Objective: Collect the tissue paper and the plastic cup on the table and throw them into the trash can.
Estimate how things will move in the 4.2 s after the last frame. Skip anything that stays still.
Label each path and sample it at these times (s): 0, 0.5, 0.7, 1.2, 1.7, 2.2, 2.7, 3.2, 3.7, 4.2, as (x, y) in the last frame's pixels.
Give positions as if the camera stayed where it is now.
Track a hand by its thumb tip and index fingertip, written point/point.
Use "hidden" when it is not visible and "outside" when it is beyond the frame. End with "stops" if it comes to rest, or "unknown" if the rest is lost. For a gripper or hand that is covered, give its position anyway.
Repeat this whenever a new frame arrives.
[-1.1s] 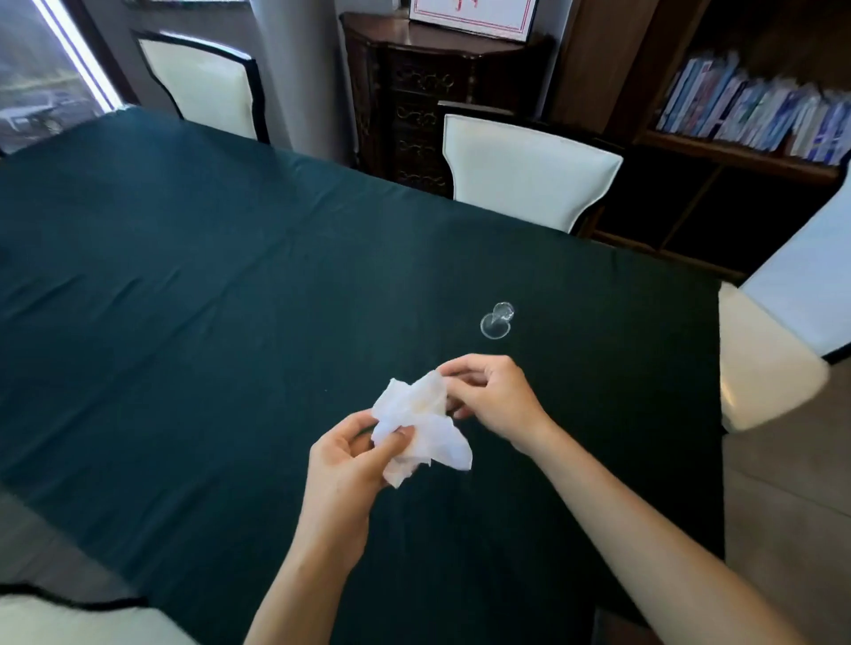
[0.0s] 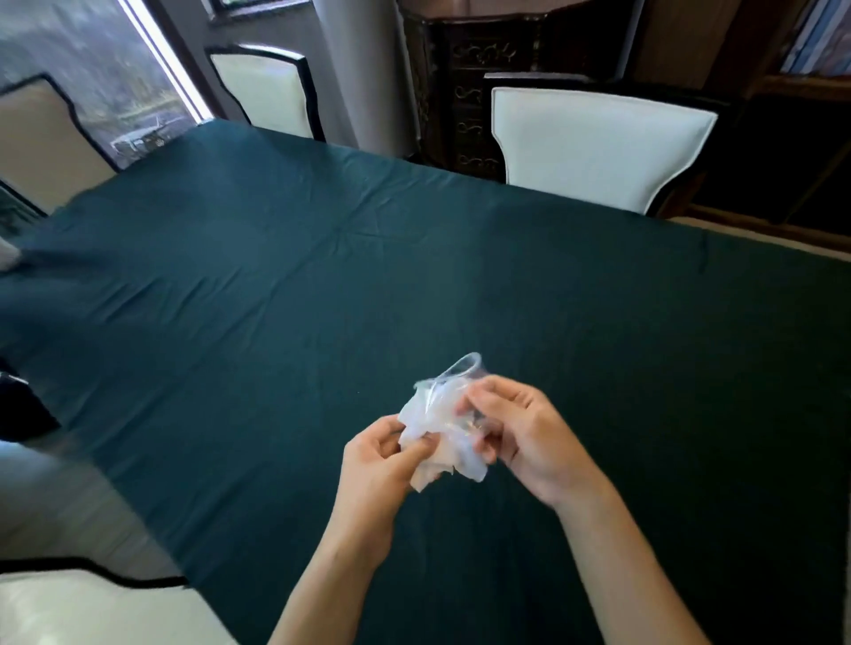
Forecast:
crumpled white tissue paper: (436, 434) outside outside outside outside outside outside outside outside outside
clear plastic cup: (456, 394) outside outside hidden outside outside outside outside outside outside
left hand: (434, 441)/(434, 428) outside/(101, 639) outside unknown
right hand: (465, 393)/(462, 412) outside/(153, 591) outside outside outside outside outside outside outside outside

